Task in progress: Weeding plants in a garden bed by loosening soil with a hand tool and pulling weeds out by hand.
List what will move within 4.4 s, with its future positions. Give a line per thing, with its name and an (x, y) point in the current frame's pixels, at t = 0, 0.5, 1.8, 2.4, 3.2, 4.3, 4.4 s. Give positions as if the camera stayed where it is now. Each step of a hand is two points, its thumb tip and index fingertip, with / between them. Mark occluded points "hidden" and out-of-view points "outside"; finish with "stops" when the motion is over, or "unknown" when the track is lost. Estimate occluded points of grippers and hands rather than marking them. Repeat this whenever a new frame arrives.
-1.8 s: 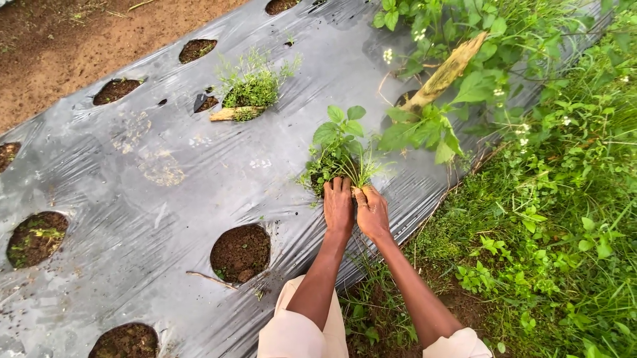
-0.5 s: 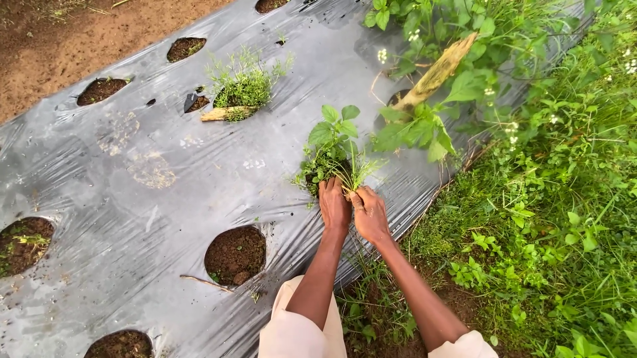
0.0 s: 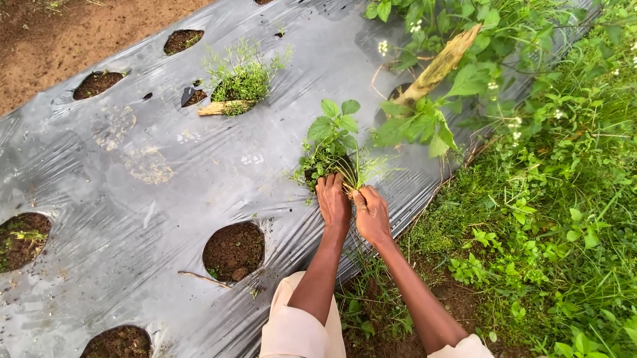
grassy weed clump with roots: (357, 175) (373, 149) (372, 142) (373, 141) (398, 187) hidden hidden
left hand: (333, 193)/(342, 177) (343, 187)/(341, 172) (349, 184)/(346, 173) (348, 187)/(341, 177) (335, 178)/(331, 172) (313, 176)/(295, 154) (312, 178)/(301, 159)
right hand: (357, 191)/(353, 201) (370, 168)/(360, 173) (364, 156)/(357, 162) (370, 150)/(362, 160) (393, 207)/(395, 222) (326, 179)/(324, 164) (322, 176)/(318, 156)

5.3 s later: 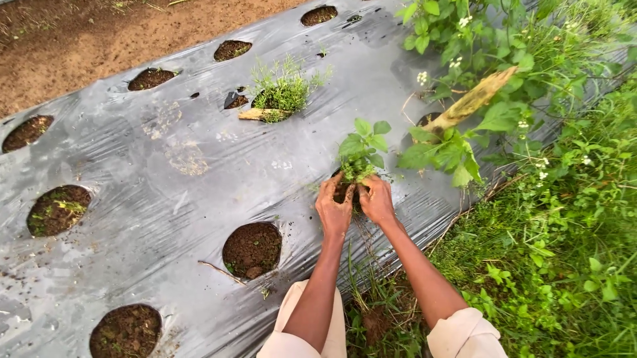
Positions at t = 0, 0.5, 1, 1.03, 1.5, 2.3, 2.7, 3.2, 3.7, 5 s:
small-leaved weed clump: (359, 173) (363, 172) (362, 169) (363, 169) (403, 151) hidden hidden hidden hidden hidden
small thin weed tuft: hidden hidden hidden hidden hidden (356, 186) (356, 186) (358, 181) (371, 177) (403, 194)
left hand: (349, 186)/(341, 175) (345, 192)/(349, 183) (344, 191)/(347, 177) (344, 190)/(347, 177) (345, 193)/(347, 185) (334, 225)/(329, 205) (338, 218)/(333, 208) (344, 199)/(342, 193) (361, 195)/(353, 179) (354, 203)/(356, 188)
right hand: (360, 188)/(357, 189) (363, 184)/(366, 184) (363, 177)/(363, 175) (362, 177)/(362, 175) (384, 164)/(384, 168) (375, 251)/(370, 238) (346, 213)/(339, 198) (358, 198)/(352, 195) (368, 186)/(366, 182) (394, 204)/(390, 204)

